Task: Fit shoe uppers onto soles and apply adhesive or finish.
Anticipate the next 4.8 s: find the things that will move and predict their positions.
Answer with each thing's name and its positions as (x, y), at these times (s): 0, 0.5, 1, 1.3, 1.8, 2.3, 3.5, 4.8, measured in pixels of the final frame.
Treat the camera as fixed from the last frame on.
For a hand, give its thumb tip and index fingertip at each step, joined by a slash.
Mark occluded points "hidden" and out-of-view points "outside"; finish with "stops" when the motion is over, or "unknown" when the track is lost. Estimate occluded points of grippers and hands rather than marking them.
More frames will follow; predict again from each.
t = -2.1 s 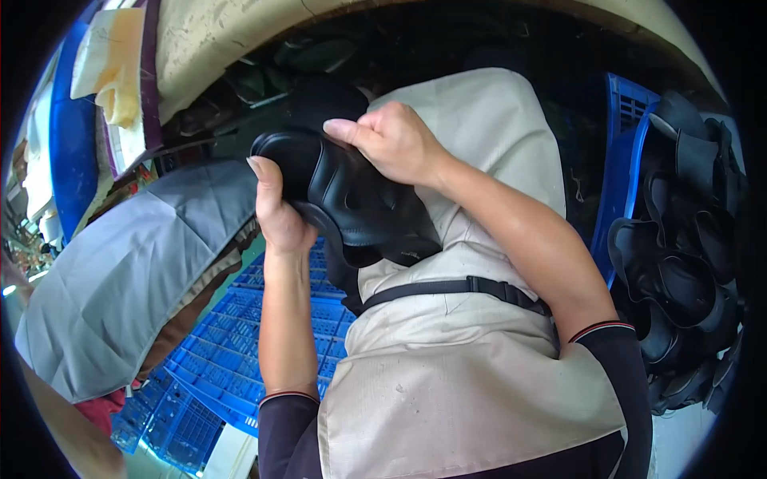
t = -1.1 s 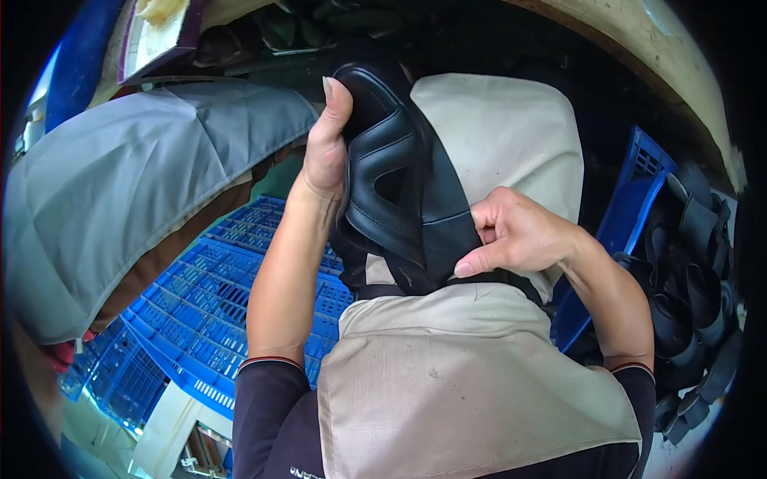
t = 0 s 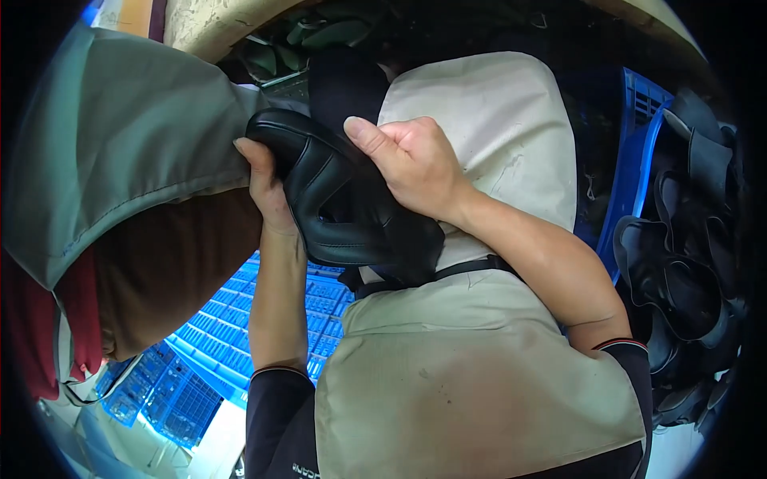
black cross-strap sandal with white wedge sole: (345, 198) (290, 241) hidden (714, 152) (506, 147) (444, 119) (424, 101) outside
left hand: (223, 149)/(276, 128) (187, 178)/(262, 179) unknown
right hand: (356, 129)/(397, 171) (293, 164)/(323, 209) unknown

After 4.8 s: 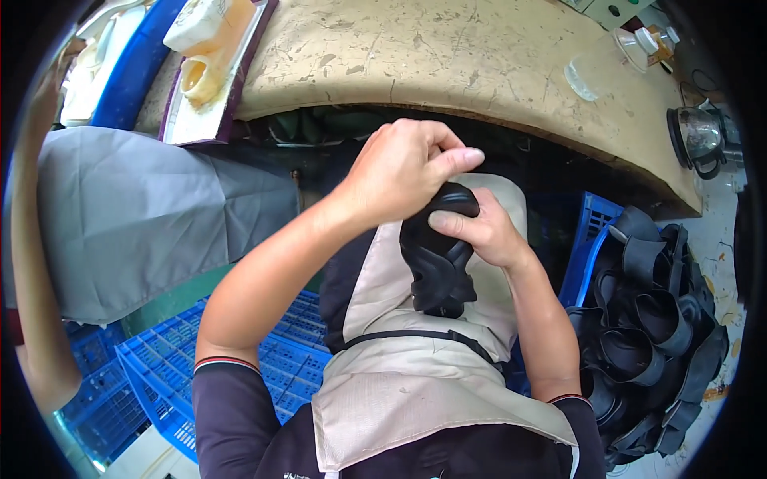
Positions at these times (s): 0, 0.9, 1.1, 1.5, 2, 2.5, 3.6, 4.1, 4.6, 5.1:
black cross-strap sandal with white wedge sole: (440, 249) (434, 257) (445, 235) (402, 213) (378, 222) (373, 214) (422, 223) (434, 244) (474, 212) (408, 238)
left hand: (465, 157)/(450, 165) (459, 163)/(443, 174) (431, 157)/(425, 183) (350, 154)/(383, 156) (330, 178)/(359, 183) (322, 177)/(356, 178) (375, 197)/(412, 191) (402, 204)/(394, 232) (394, 255)/(389, 203) (403, 253)/(390, 169)
right hand: (437, 219)/(436, 221) (421, 222)/(424, 229) (456, 167)/(449, 175) (443, 208)/(420, 204) (405, 230)/(389, 219) (394, 235)/(405, 203) (424, 225)/(402, 167) (437, 227)/(420, 196) (533, 134)/(499, 125) (413, 209)/(402, 207)

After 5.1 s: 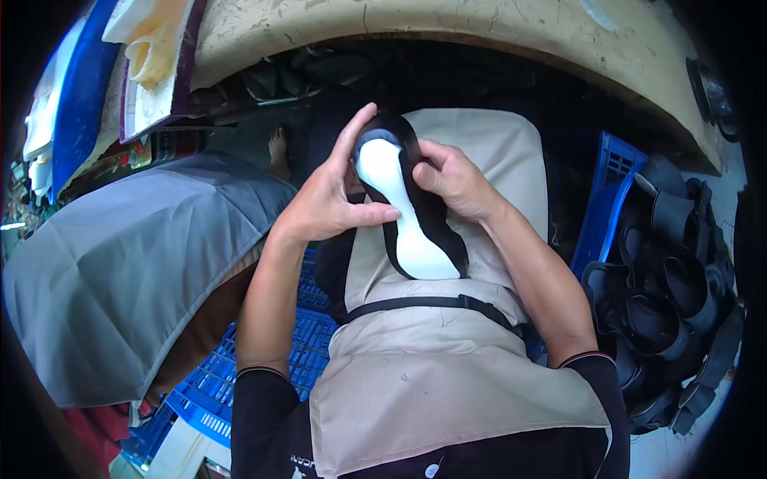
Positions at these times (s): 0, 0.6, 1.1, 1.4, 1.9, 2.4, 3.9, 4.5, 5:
black cross-strap sandal with white wedge sole: (405, 201) (425, 199) (431, 206) (434, 205) (428, 215) (430, 240) (600, 286) (521, 254) (511, 272)
left hand: (399, 223)/(374, 113) (405, 243)/(387, 108) (416, 239)/(411, 106) (402, 207)/(401, 102) (398, 178)/(402, 130) (408, 205)/(395, 167) (549, 332)/(561, 276) (510, 276)/(524, 227) (501, 274)/(443, 211)
right hand: (408, 164)/(395, 161) (445, 171)/(423, 117) (422, 172)/(392, 117) (437, 163)/(407, 117) (426, 189)/(419, 134) (440, 237)/(430, 192) (656, 273)/(637, 253) (522, 265)/(522, 264) (524, 312)/(524, 289)

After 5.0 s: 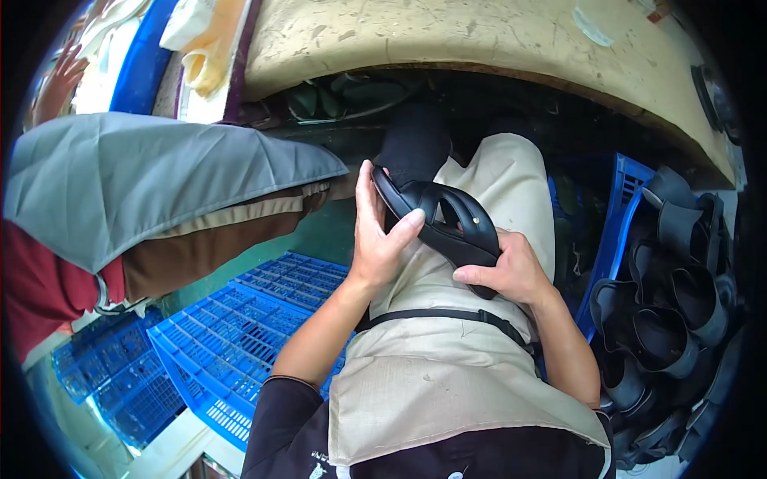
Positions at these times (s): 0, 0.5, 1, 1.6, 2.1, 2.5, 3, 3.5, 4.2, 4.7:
black cross-strap sandal with white wedge sole: (441, 228) (430, 240) outside hidden hidden hidden hidden hidden hidden hidden
left hand: (420, 220)/(372, 168) (353, 190)/(340, 168) (267, 218)/(297, 202) (451, 270)/(471, 236) unknown
right hand: (463, 277)/(468, 256) (465, 315)/(462, 265) outside outside unknown

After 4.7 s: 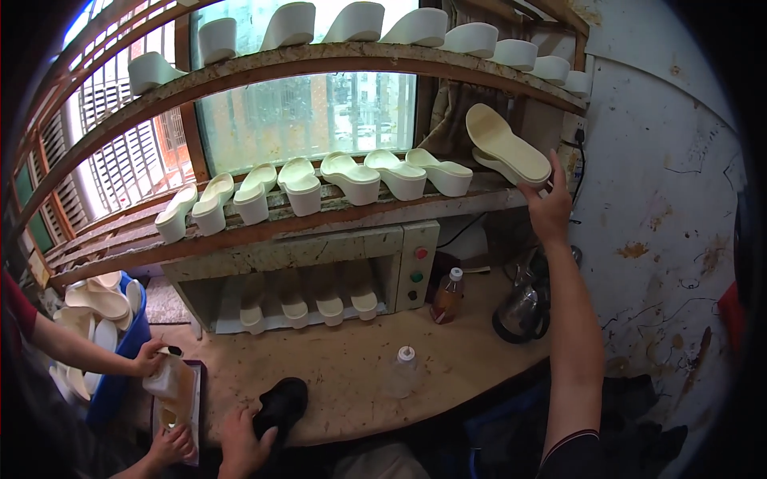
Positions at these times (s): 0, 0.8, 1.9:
black sandal upper: (279, 412) hidden outside
white wedge sole: (508, 145) outside outside
right hand: (524, 187)/(550, 153) outside outside

